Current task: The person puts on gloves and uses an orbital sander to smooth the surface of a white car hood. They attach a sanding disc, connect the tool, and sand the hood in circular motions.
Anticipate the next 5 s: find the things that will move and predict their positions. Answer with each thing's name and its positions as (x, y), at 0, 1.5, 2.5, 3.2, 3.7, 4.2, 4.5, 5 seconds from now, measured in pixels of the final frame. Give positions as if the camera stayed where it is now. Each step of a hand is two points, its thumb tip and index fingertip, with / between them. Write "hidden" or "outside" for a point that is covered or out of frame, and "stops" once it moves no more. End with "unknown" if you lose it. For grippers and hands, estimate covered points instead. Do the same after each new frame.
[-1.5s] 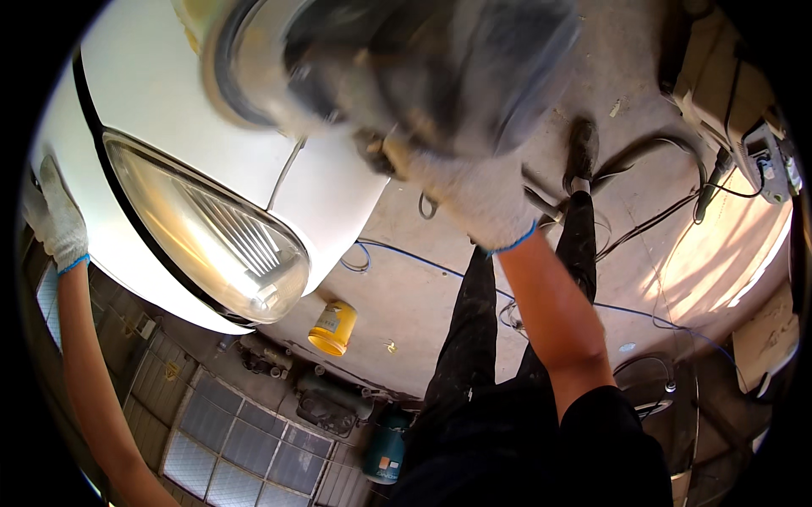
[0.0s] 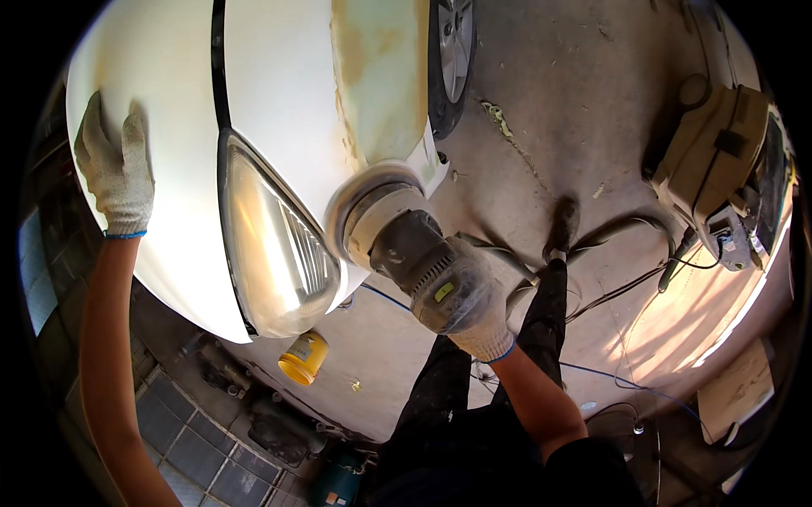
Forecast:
grey and black orbital sander: (412, 250) (478, 98) outside (399, 87) (403, 165) (447, 247) (434, 124) (461, 237)
right hand: (421, 291)/(442, 238) (480, 165)/(506, 122) outside (466, 154)/(476, 65) (447, 215)/(463, 126) (468, 289)/(484, 224) (455, 219)/(488, 134) (475, 280)/(495, 237)

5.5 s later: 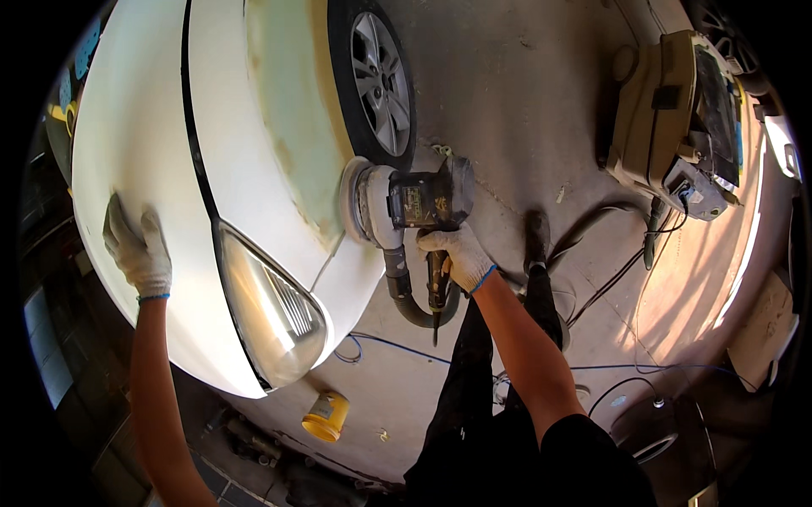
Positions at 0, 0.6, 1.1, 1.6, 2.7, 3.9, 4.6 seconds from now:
grey and black orbital sander: (409, 200) (328, 45) outside outside hidden hidden hidden
left hand: (149, 203)/(115, 190) (155, 206)/(118, 196) (154, 216)/(120, 206) unknown
right hand: (425, 238)/(424, 230) (356, 87)/(358, 68) outside unknown

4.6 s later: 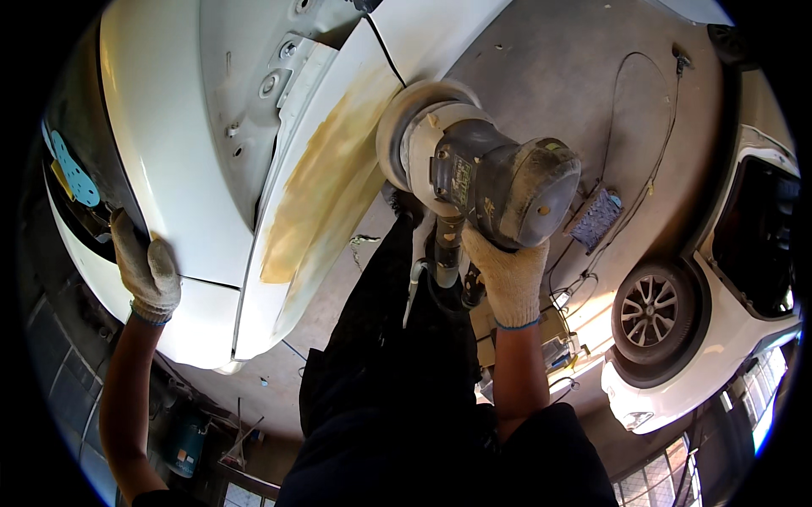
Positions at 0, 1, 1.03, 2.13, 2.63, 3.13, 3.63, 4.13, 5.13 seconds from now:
grey and black orbital sander: (472, 167) (429, 184) (429, 179) (371, 231) (409, 186) (387, 210) (407, 186) (314, 311) (318, 321)
right hand: (463, 227)/(481, 203) (419, 253)/(442, 211) (419, 254)/(440, 211) (380, 285)/(392, 233) (411, 254)/(433, 207) (400, 273)/(408, 224) (411, 259)/(454, 199) (345, 343)/(339, 296) (354, 338)/(336, 305)

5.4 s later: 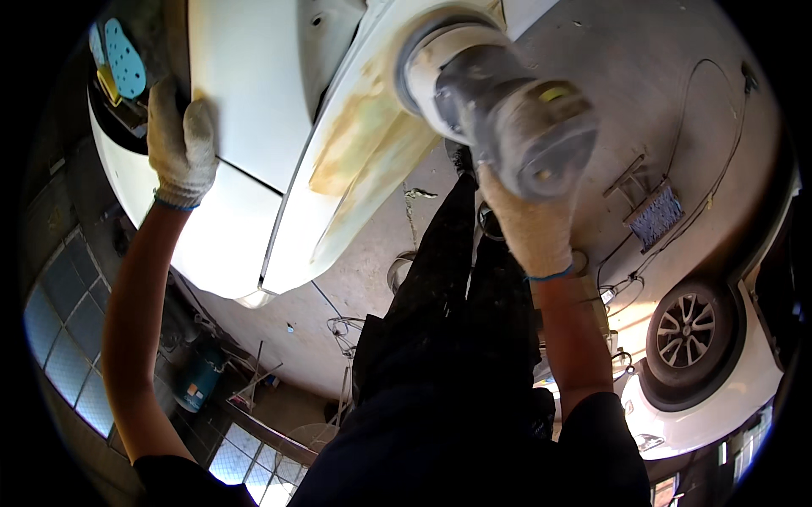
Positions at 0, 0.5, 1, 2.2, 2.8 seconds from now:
grey and black orbital sander: (486, 98) (351, 246) (342, 260) (458, 135) (390, 225)
right hand: (481, 180)/(485, 144) (379, 280)/(379, 228) (366, 297)/(371, 245) (457, 190)/(478, 156) (390, 273)/(412, 234)

